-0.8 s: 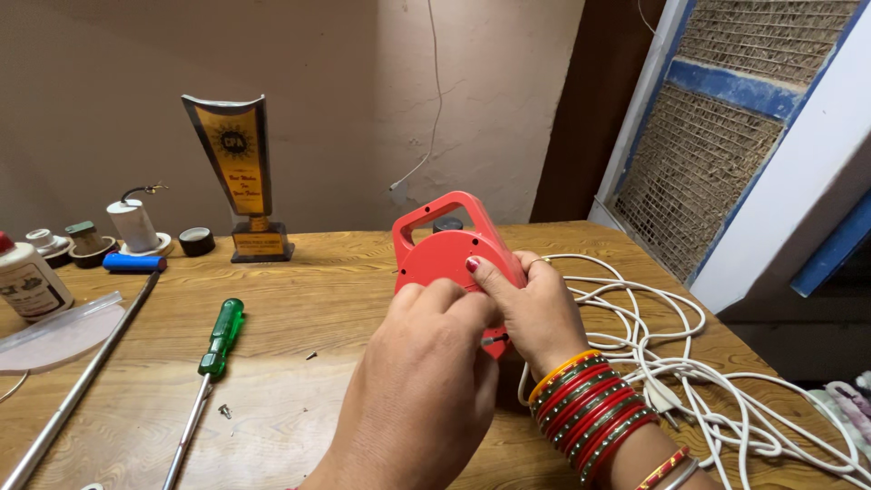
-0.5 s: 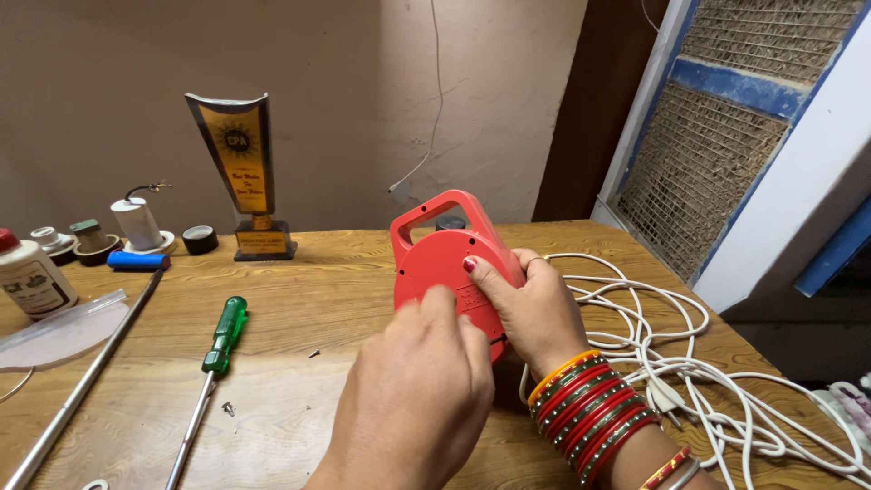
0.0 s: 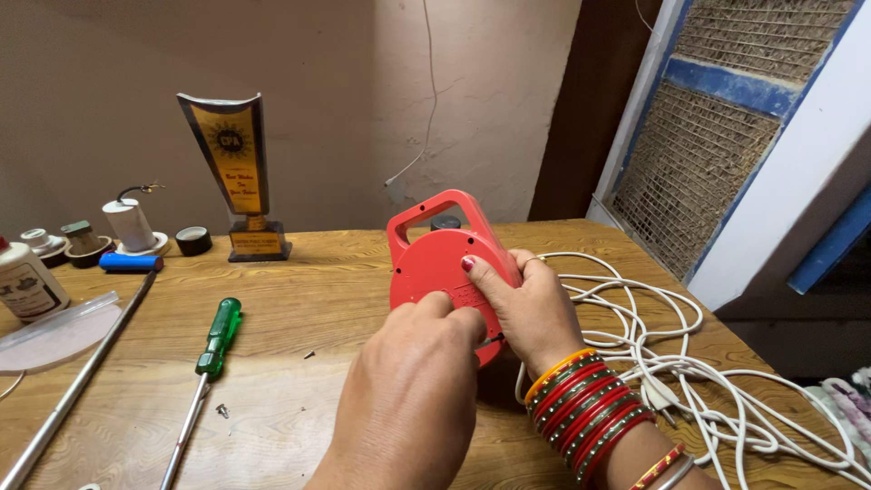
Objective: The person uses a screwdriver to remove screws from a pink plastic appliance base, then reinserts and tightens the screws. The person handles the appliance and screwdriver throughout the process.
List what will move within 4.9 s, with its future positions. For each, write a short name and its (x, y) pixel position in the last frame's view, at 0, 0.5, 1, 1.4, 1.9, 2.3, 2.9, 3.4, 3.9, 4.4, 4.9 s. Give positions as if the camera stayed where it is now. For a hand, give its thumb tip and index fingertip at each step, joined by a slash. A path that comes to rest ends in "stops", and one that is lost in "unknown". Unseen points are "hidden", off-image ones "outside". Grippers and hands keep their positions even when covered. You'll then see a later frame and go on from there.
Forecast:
left hand: (450, 364)/(463, 352) (456, 357)/(467, 347) (447, 364)/(472, 352) (448, 365)/(458, 353) (472, 357)/(457, 340) (452, 373)/(463, 342) (497, 363)/(468, 352) (454, 350)/(454, 346) (455, 355)/(449, 347) (476, 332)/(434, 345) (448, 349)/(441, 345)

